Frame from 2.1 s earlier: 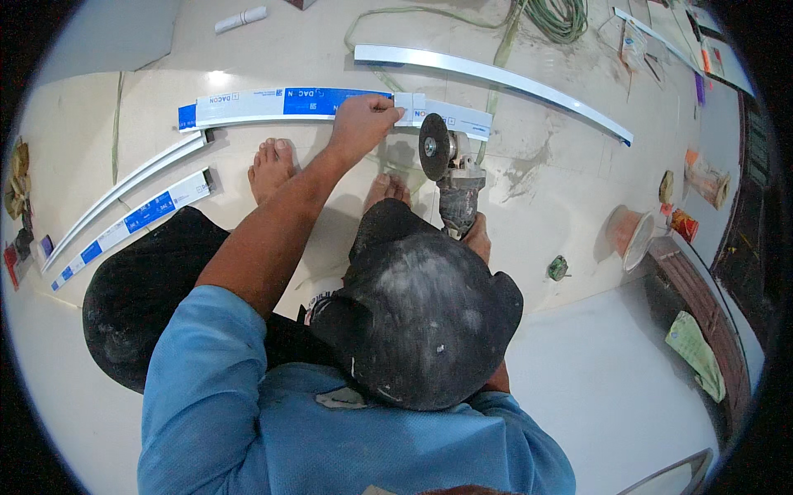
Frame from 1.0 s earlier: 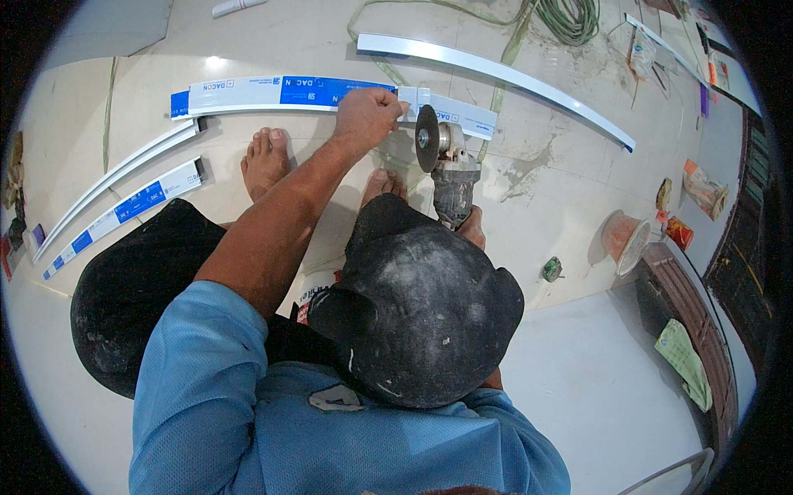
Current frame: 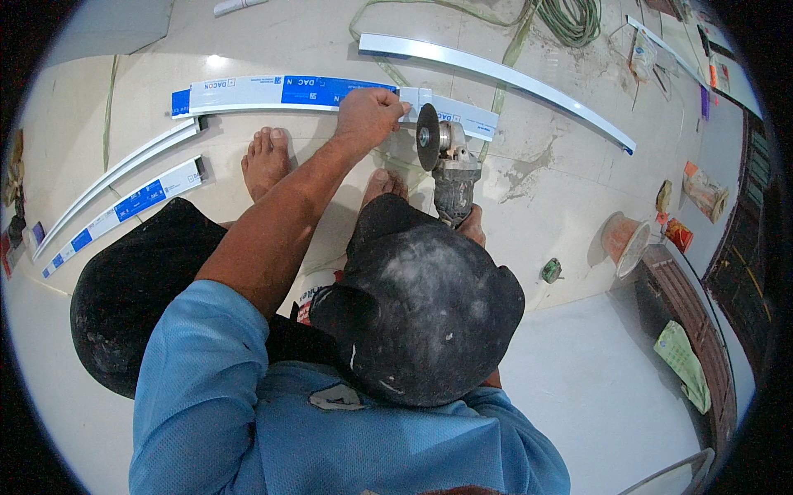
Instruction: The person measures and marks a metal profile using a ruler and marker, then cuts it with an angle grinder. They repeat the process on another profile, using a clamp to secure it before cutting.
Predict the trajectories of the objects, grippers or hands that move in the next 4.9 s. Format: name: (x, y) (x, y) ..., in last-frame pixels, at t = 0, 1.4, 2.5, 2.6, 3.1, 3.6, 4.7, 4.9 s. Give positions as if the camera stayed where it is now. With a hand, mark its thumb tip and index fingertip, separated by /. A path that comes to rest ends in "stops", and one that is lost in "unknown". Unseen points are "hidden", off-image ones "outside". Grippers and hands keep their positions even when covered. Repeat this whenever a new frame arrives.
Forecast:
angle grinder: (455, 181) (455, 171) (459, 165) (459, 164) (461, 162) (462, 157) (464, 140) (462, 146)
right hand: (426, 220)/(461, 210) (432, 213)/(465, 207) (436, 209)/(469, 202) (436, 209)/(470, 203) (437, 209)/(471, 202) (434, 205)/(472, 196) (436, 187)/(473, 183) (437, 194)/(472, 188)

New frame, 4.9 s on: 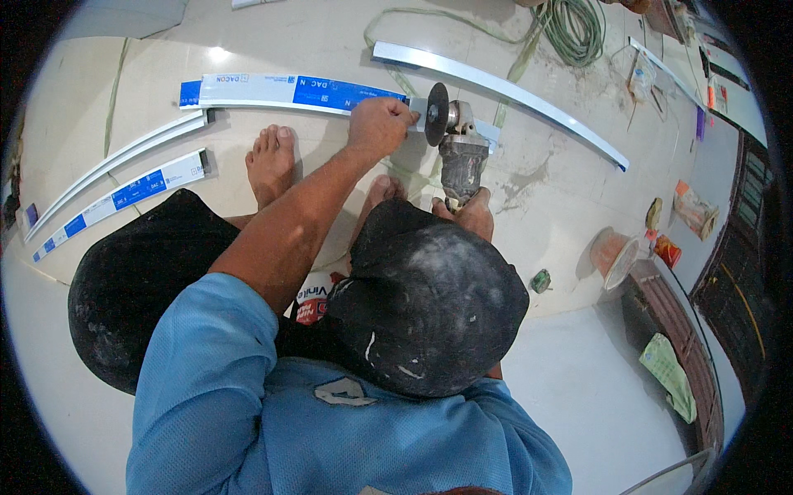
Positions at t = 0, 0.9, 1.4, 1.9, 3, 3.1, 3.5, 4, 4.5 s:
angle grinder: (463, 157) (511, 210) (489, 229) (484, 236) (479, 250) (486, 250) (508, 263) stops
left hand: (417, 116)/(408, 123) (394, 125)/(394, 112) (313, 63)/(309, 66) (150, 215)/(147, 189) (209, 293)/(208, 223) (204, 289)/(196, 227) (194, 313)/(186, 227) unknown
right hand: (437, 202)/(470, 198) (484, 238)/(477, 223) (481, 225)/(476, 225) (476, 231)/(470, 233) (469, 246)/(469, 259) (464, 245)/(469, 265) (417, 343)/(399, 326) (352, 456)/(346, 447) (504, 446)/(492, 439)

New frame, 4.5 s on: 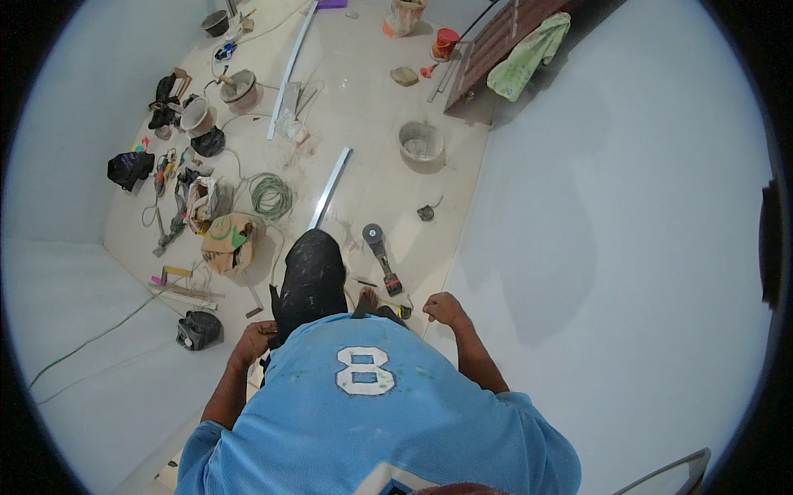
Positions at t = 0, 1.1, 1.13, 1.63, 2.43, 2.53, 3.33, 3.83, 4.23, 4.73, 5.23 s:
black tote bag with purple print: (130, 168) (130, 168) (130, 168) (130, 168) (130, 168) (130, 168) (130, 168) (130, 168) (138, 174) (133, 152) (137, 141)
left hand: (275, 336)/(282, 330) (340, 125)/(339, 141) (340, 123)/(338, 137) (293, 32)/(281, 51) (229, 29)/(229, 37) (227, 27)/(226, 35) (206, 27)/(208, 32) (185, 37)/(190, 40) (177, 54)/(181, 57) (133, 152)/(137, 160) (140, 151)/(143, 150)
right hand: (423, 311)/(423, 313) (426, 111)/(430, 114) (422, 105)/(426, 108) (381, 33)/(385, 36) (272, 0)/(277, 4) outside (206, 26)/(206, 28) (147, 122)/(144, 127) (130, 172)/(127, 179) (138, 125)/(138, 128) (140, 115)/(139, 119)

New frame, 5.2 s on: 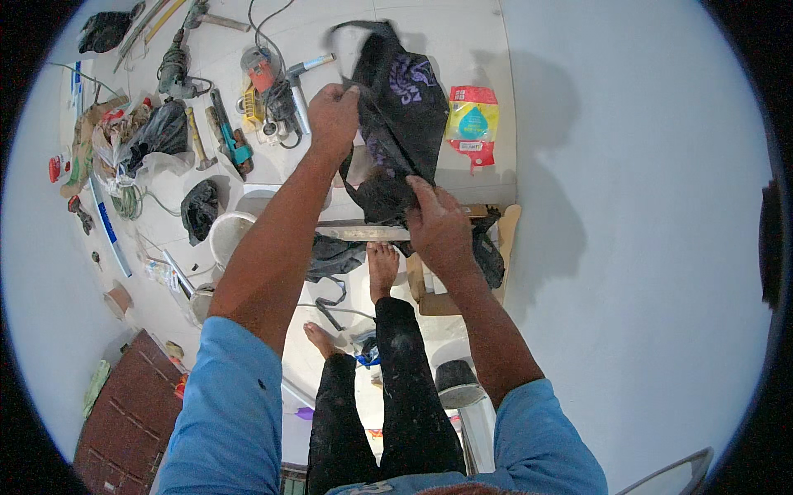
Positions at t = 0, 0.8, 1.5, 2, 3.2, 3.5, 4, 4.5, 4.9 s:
orange-handled pliers: hidden hidden hidden (411, 172) (164, 422) (152, 390) (106, 349) (64, 305) (31, 265)
black tote bag with purple print: (399, 111) (415, 103) (401, 107) (389, 107) stops
left hand: (356, 91)/(353, 102) (334, 107)/(330, 108) (351, 131)/(345, 126) (316, 177)/(300, 159) (259, 438)/(264, 434) (211, 421)/(218, 422) (122, 392)/(130, 398) (65, 334)/(75, 342) (51, 290)/(59, 297)
right hand: (415, 206)/(414, 191) (413, 110)/(418, 110) (387, 131)/(397, 119) (420, 219)/(440, 200) (177, 440)/(173, 422) (155, 399)/(154, 388) (111, 366)/(113, 354) (67, 324)/(69, 316) (31, 281)/(34, 271)

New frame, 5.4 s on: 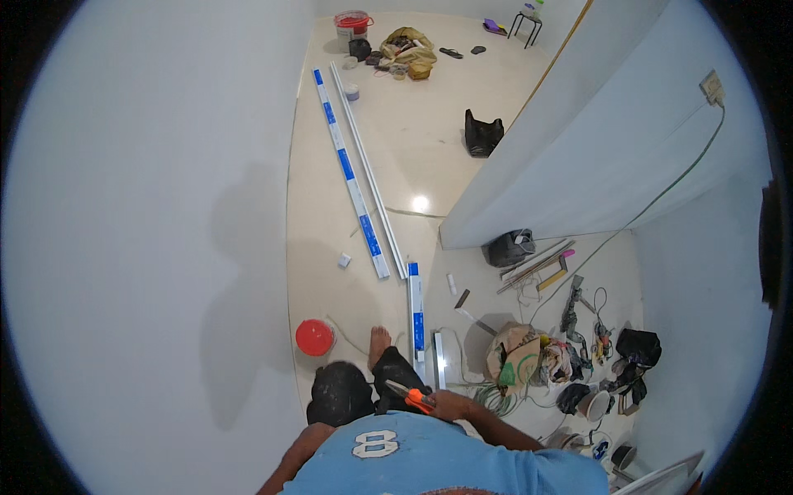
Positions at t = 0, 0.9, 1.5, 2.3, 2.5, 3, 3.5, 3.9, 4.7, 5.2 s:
angle grinder: (364, 409) (364, 409) (364, 409) (364, 409) (364, 409) (374, 414) (369, 415) (390, 386) (395, 377) (396, 376)
orange-handled pliers: (414, 397) (415, 306) (418, 319) (413, 329) (413, 331) (411, 331) (408, 334) stops
left hand: (340, 428)/(334, 438) (423, 318)/(422, 322) (407, 324)/(409, 327) (409, 322)/(409, 318) (409, 323)/(409, 320) (404, 325)/(405, 318) (403, 328)/(403, 322) stops
right hand: (423, 417)/(430, 410) (395, 321)/(398, 322) (412, 367)/(429, 365) (411, 356)/(426, 356) (413, 356)/(428, 355) (373, 405)/(374, 416) (365, 410)/(362, 406) (373, 376)/(376, 388) (378, 370)/(380, 382) (379, 370)/(382, 381)

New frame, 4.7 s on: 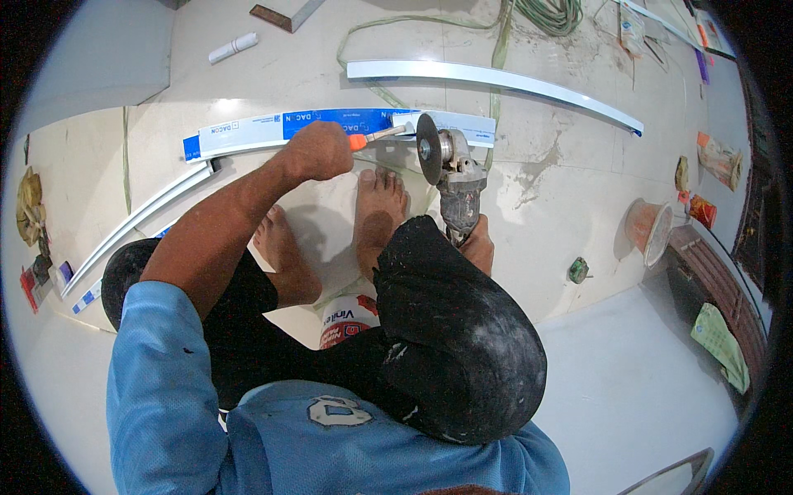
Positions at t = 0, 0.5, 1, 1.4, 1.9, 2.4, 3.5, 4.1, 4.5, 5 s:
angle grinder: (460, 192) (457, 190) (456, 188) (456, 185) (457, 179) (457, 177) (457, 175) (461, 169) (503, 185) (484, 192)
small metal profile offcut: (406, 124) (405, 124) (406, 124) (406, 123) (408, 125) (408, 124) (408, 125) (417, 147) (428, 136) (418, 126)
orange-handled pliers: (358, 141) (358, 142) (360, 142) (360, 141) (362, 143) (362, 143) (364, 143) (366, 153) stops
left hand: (339, 159)/(327, 158) (338, 160)/(326, 160) (340, 159)/(328, 160) (338, 159)/(329, 160) (339, 160)/(331, 159) (339, 159)/(331, 159) (343, 160)/(332, 159) (343, 164)/(333, 161) (351, 163)/(344, 155) (348, 160)/(346, 140)
right hand: (436, 230)/(465, 224) (434, 226)/(464, 221) (434, 226)/(466, 219) (435, 222)/(468, 216) (436, 219)/(469, 211) (437, 218)/(470, 211) (441, 216)/(475, 210) (441, 212)/(478, 211) (462, 214)/(488, 201) (453, 236)/(478, 222)

